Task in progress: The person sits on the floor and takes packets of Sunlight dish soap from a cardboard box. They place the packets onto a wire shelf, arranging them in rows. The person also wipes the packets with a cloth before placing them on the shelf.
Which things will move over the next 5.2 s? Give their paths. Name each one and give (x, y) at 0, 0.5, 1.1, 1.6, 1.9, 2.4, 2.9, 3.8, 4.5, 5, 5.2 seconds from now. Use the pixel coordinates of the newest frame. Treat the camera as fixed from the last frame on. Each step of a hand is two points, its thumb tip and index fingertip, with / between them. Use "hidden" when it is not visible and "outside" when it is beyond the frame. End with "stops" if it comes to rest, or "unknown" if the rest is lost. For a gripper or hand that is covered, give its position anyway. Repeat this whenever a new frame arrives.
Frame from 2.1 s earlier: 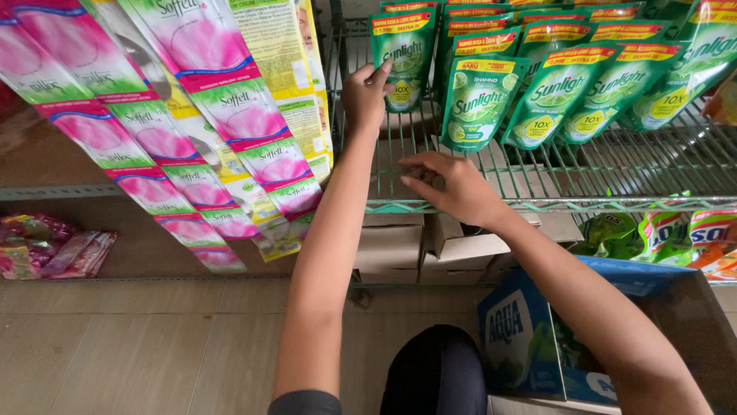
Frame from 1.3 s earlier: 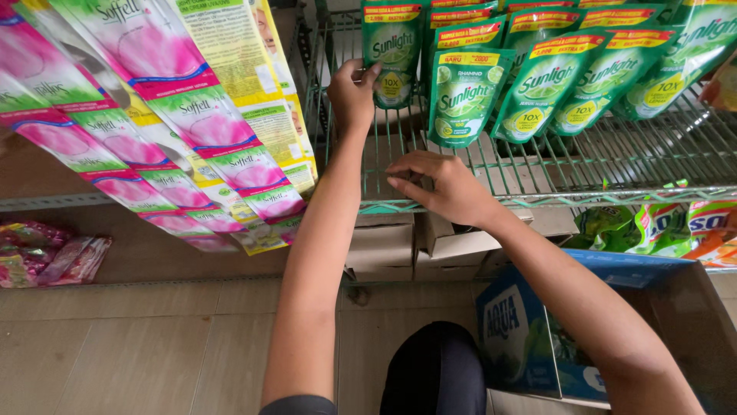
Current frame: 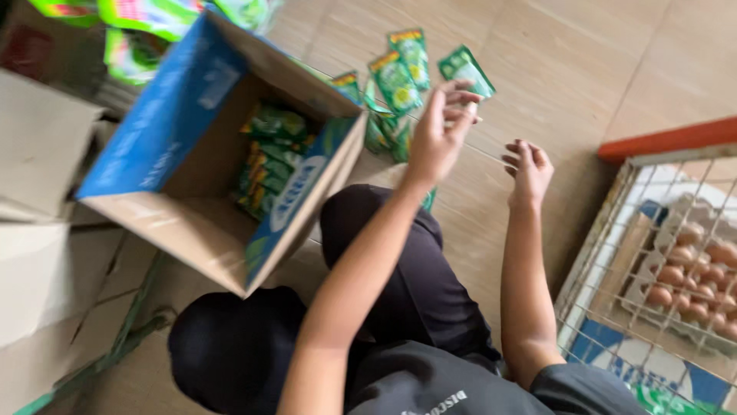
green Sunlight soap packet: (427, 198) (444, 178) (539, 78) (531, 108) (528, 111) (526, 89) (471, 58) (449, 73) outside outside outside
green Sunlight soap packet: hidden hidden hidden hidden hidden hidden hidden (531, 25) outside outside outside
left hand: (471, 110)/(467, 88) (446, 89)/(444, 83) (508, 110)/(498, 68) (514, 112)/(509, 102) (513, 108)/(507, 99) (459, 75)/(483, 101) (444, 69)/(446, 64) (420, 74)/(423, 69) outside outside outside
right hand: (523, 142)/(518, 142) (442, 171)/(452, 155) (512, 112)/(537, 99) (519, 132)/(540, 128) (527, 131)/(544, 128) (526, 145)/(550, 149) (462, 114)/(470, 99) (561, 18)/(557, 17) outside outside outside

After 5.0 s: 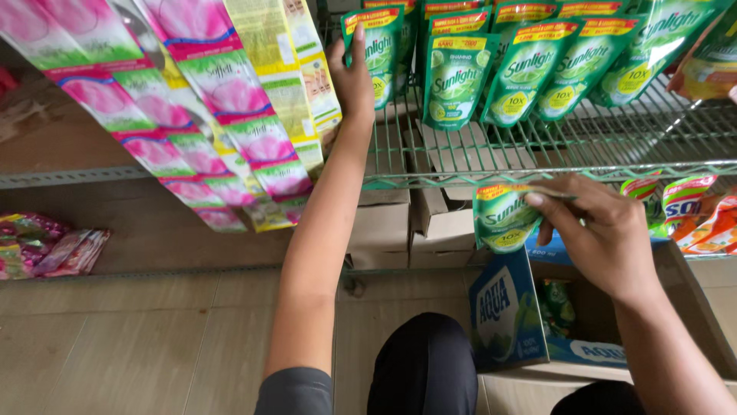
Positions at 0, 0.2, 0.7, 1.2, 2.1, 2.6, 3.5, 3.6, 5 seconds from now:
green Sunlight soap packet: (375, 53) (382, 60) (381, 59) (390, 60) (378, 27) hidden hidden hidden hidden
green Sunlight soap packet: (506, 217) (506, 217) (485, 219) (482, 220) (408, 75) (389, 65) (390, 79) (400, 76) hidden
left hand: (358, 30)/(358, 36) (370, 40)/(371, 45) (388, 95)/(359, 78) (392, 87)/(366, 82) (381, 83)/(384, 80) (365, 61)/(367, 69) (372, 75)/(361, 74) (390, 78)/(359, 54) outside
right hand: (534, 200)/(532, 186) (529, 203)/(527, 190) (507, 204)/(505, 196) (505, 202)/(500, 195) (445, 86)/(452, 59) (430, 146)/(431, 106) (430, 143)/(425, 114) (432, 141)/(431, 108) (646, 403)/(647, 408)

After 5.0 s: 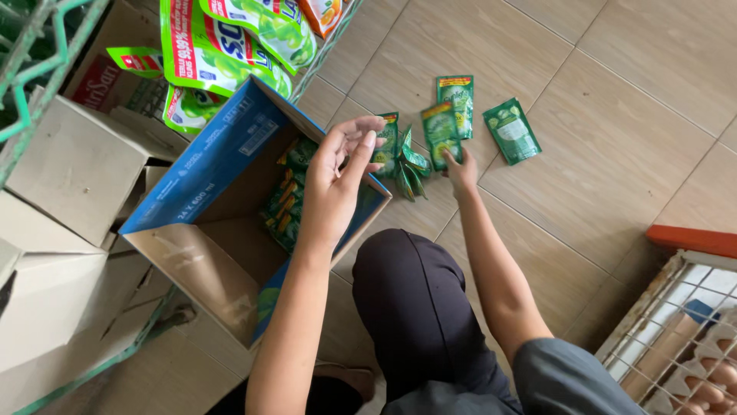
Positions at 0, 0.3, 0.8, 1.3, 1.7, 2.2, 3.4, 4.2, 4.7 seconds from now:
green Sunlight soap packet: (442, 134) (471, 132) (408, 110) (352, 110) (335, 108) (208, 207) outside outside outside
green Sunlight soap packet: hidden hidden hidden (409, 161) (451, 116) (291, 176) outside outside outside
left hand: (372, 136)/(377, 122) (399, 141)/(402, 119) (389, 142)/(392, 126) (332, 137)/(337, 131) (315, 142)/(321, 127) (196, 226)/(218, 209) (75, 406)/(12, 345) (45, 405)/outside outside
right hand: (441, 148)/(446, 146) (482, 137)/(480, 122) (433, 172)/(423, 147) (415, 165)/(419, 152) (466, 120)/(464, 109) (306, 164)/(291, 148) (77, 409)/outside outside outside

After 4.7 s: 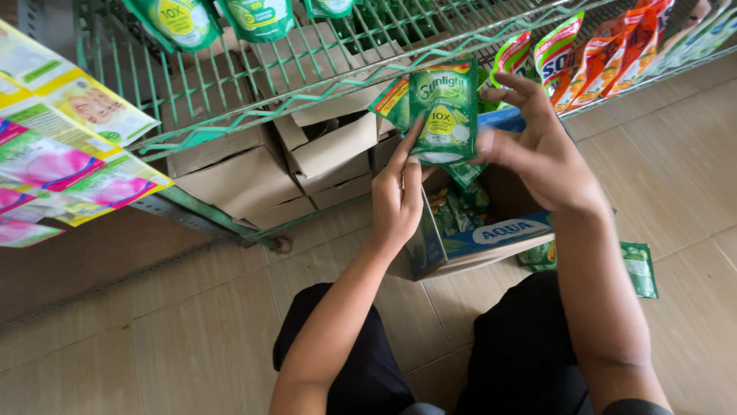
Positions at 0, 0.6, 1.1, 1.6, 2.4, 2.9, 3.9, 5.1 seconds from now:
green Sunlight soap packet: (395, 104) (424, 103) (444, 136) (336, 250) (356, 227) (353, 246) (386, 160) (85, 8)
green Sunlight soap packet: (444, 112) (465, 121) (518, 97) (457, 114) (462, 164) (414, 145) (434, 173) (394, 198)
left hand: (413, 158)/(421, 120) (459, 175)/(437, 125) (419, 144)/(424, 123) (356, 180)/(373, 168) (346, 258)/(359, 242) (338, 239)/(349, 226) (401, 155)/(403, 128) outside
right hand: (486, 140)/(498, 81) (485, 118)/(477, 118) (540, 116)/(555, 119) (487, 112)/(491, 107) (470, 170)/(469, 175) (433, 144)/(437, 145) (447, 158)/(451, 157) (416, 183)/(418, 177)

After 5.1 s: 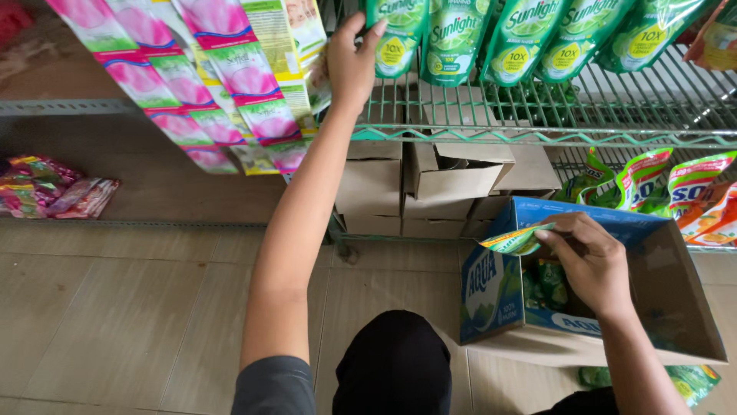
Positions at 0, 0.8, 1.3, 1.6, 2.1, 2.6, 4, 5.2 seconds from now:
green Sunlight soap packet: (395, 31) (372, 30) outside outside hidden hidden hidden hidden
green Sunlight soap packet: (518, 240) (517, 218) (405, 1) (360, 10) outside stops
green Sunlight soap packet: hidden hidden hidden hidden hidden hidden outside (511, 23)
left hand: (385, 24)/(376, 20) (398, 69)/(335, 6) (331, 42)/(328, 14) (340, 38)/(339, 19) (391, 57)/(328, 15) (602, 230)/(628, 199) outside (389, 103)/(395, 120)
right hand: (544, 234)/(548, 230) (539, 218)/(546, 218) (439, 28)/(443, 18) (387, 46)/(407, 41) (386, 91)/(417, 53) (618, 283)/(653, 263) outside (542, 15)/(561, 4)

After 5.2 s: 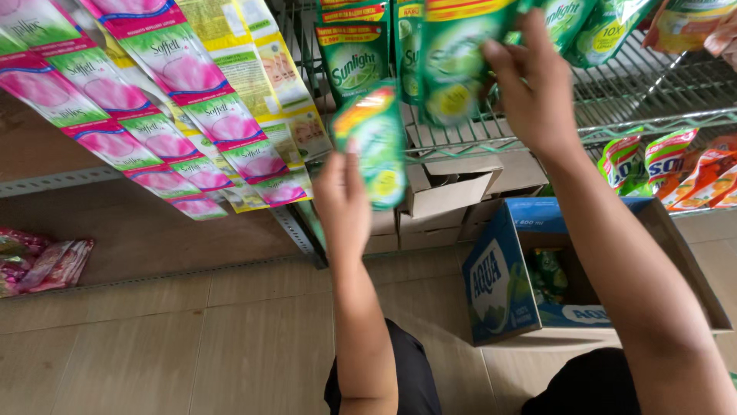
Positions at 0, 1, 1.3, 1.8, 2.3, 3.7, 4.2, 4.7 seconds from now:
green Sunlight soap packet: (461, 58) (422, 56) (422, 58) (422, 61) hidden hidden hidden hidden
green Sunlight soap packet: (373, 148) (355, 152) (359, 151) (396, 145) (423, 80) hidden hidden hidden
green Sunlight soap packet: (685, 350) (685, 350) (685, 350) (685, 350) (685, 350) (685, 350) (680, 353) (706, 359)
left hand: (351, 147)/(360, 162) (327, 146)/(341, 141) (333, 145)/(346, 140) (371, 139)/(385, 132) (346, 136)/(363, 121) outside (703, 354)/(704, 345) (714, 345)/(695, 356)
right hand: (489, 46)/(506, 33) (402, 102)/(445, 75) (402, 104)/(443, 75) (418, 163)/(431, 148) (438, 71)/(441, 83) (677, 374)/(688, 370) (667, 386)/(670, 371) outside/(728, 405)

